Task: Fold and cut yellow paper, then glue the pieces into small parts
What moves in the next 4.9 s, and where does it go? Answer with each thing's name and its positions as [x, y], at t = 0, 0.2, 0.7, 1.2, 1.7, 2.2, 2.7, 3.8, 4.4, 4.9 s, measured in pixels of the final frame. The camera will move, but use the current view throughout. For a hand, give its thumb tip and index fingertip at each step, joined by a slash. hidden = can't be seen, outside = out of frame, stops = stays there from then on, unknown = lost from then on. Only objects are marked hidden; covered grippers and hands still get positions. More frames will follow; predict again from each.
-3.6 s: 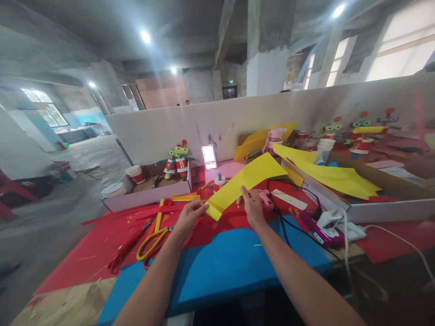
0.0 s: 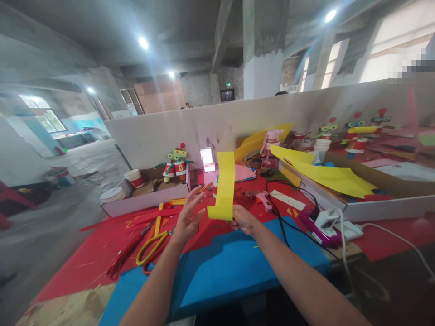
yellow paper strip: [225, 186] [224, 194] [220, 191] [229, 199] [220, 208] [228, 204] [221, 195] [226, 195] [227, 193] [218, 231]
left hand: [204, 211]/[205, 194] [211, 215]/[218, 207] [210, 220]/[216, 202] [218, 229]/[226, 226] [217, 212]/[221, 212] [219, 218]/[220, 221] [211, 216]/[213, 215] [214, 206]/[209, 217] [212, 205]/[210, 217] [206, 205]/[208, 199]
right hand: [224, 215]/[222, 217] [222, 216]/[221, 218] [222, 208]/[217, 209] [226, 200]/[221, 198] [220, 207]/[214, 205] [233, 191]/[221, 194] [225, 200]/[219, 203] [227, 198]/[221, 198] [227, 198]/[223, 197] [217, 227]/[208, 222]

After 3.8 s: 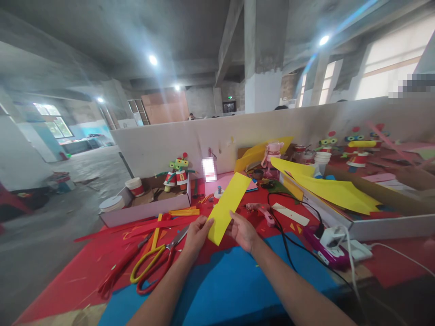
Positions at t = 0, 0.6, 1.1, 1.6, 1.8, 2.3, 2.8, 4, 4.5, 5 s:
yellow paper strip: [228, 207] [229, 206] [219, 246] [219, 246] [220, 245] [220, 231] [220, 228] [222, 221] [219, 227] [219, 230]
left hand: [215, 219]/[209, 230] [213, 218]/[211, 230] [207, 218]/[209, 212] [206, 221]/[212, 217] [203, 221]/[213, 217] [204, 213]/[208, 217] unknown
right hand: [228, 211]/[222, 210] [228, 211]/[224, 209] [217, 243]/[209, 236] [220, 239]/[210, 229] [218, 235]/[211, 231] [220, 223]/[216, 221] [221, 220]/[217, 215] [226, 214]/[221, 216] [220, 220]/[215, 222] [219, 224]/[220, 233]

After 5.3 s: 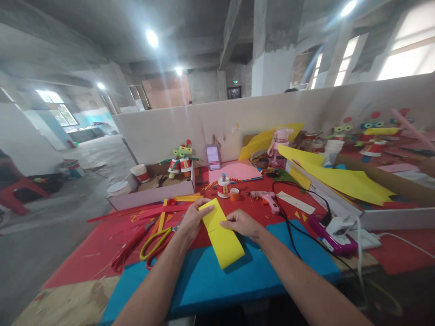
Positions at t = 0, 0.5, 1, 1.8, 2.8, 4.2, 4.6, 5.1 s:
yellow paper strip: [221, 233] [234, 197] [231, 194] [219, 212] [220, 209] [222, 209] [245, 189] [246, 189]
left hand: [215, 207]/[212, 203] [213, 202]/[218, 198] [220, 203]/[220, 199] [216, 207]/[212, 210] [217, 208]/[213, 210] [222, 214]/[219, 217] [219, 206]/[220, 204] [223, 208]/[223, 207]
right hand: [218, 224]/[232, 231] [238, 195]/[240, 208] [236, 195]/[235, 207] [223, 210]/[226, 221] [225, 207]/[224, 211] [221, 218]/[221, 223] [235, 197]/[235, 206] [232, 198]/[232, 208]

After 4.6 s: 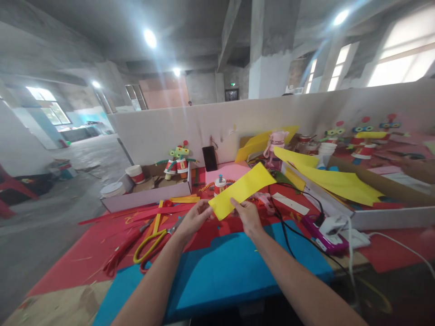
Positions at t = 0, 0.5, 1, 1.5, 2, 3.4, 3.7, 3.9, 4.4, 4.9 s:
yellow paper strip: [241, 190] [242, 190] [243, 192] [244, 193] [244, 193] [259, 191] [260, 191] [259, 193] stops
red and yellow handled scissors: [159, 242] [159, 242] [159, 242] [159, 242] [159, 242] hidden [184, 240] [225, 245] [237, 239] [233, 236]
right hand: [231, 198]/[231, 207] [228, 199]/[228, 209] [228, 200]/[228, 207] [228, 201]/[228, 204] [228, 201]/[229, 205] [243, 190]/[246, 192] [245, 190]/[248, 191] [246, 191]/[249, 192] [244, 191]/[248, 193] [240, 193]/[244, 196]

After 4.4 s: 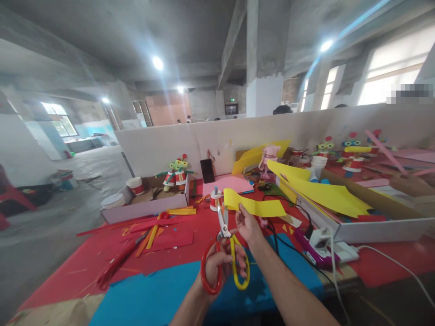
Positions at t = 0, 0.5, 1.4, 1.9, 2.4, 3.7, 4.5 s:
yellow paper strip: [252, 206] [249, 205] [246, 205] [242, 207] [241, 207] [231, 207] [226, 208]
red and yellow handled scissors: [225, 248] [221, 245] [221, 249] [216, 242] [215, 240] [167, 240] [159, 246]
left hand: [234, 259]/[236, 226] [229, 239]/[226, 222] [230, 245]/[231, 227] [225, 236]/[228, 223] [225, 235]/[226, 222] [165, 242]/[166, 239] [212, 221]/[226, 217]
right hand: [238, 203]/[242, 205] [233, 205]/[238, 208] [231, 206]/[235, 209] [228, 207]/[232, 212] [227, 208]/[231, 215] [221, 216]/[220, 215] [227, 210]/[223, 209]

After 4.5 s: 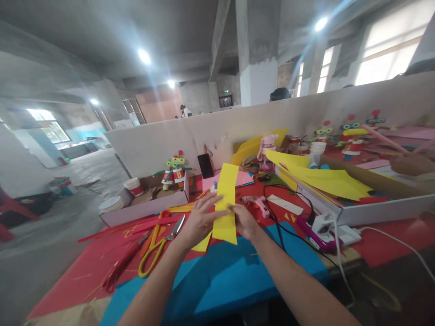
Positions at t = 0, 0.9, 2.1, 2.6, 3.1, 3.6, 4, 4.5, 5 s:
yellow paper strip: [226, 203] [217, 207] [210, 210] [212, 217] [209, 203] [220, 204] [230, 210] [229, 213] [215, 217]
left hand: [212, 217]/[226, 212] [210, 206]/[212, 210] [202, 204]/[204, 210] [210, 207]/[205, 201] [200, 202]/[200, 198] [214, 211]/[210, 213] [229, 223]/[229, 225] [217, 216]/[217, 210] [210, 211]/[207, 211]
right hand: [227, 205]/[223, 204] [223, 205]/[214, 207] [213, 215]/[215, 218] [217, 216]/[222, 223] [219, 210]/[219, 200] [230, 199]/[228, 197] [230, 199]/[221, 204] [223, 204]/[217, 208] [215, 220]/[214, 216]

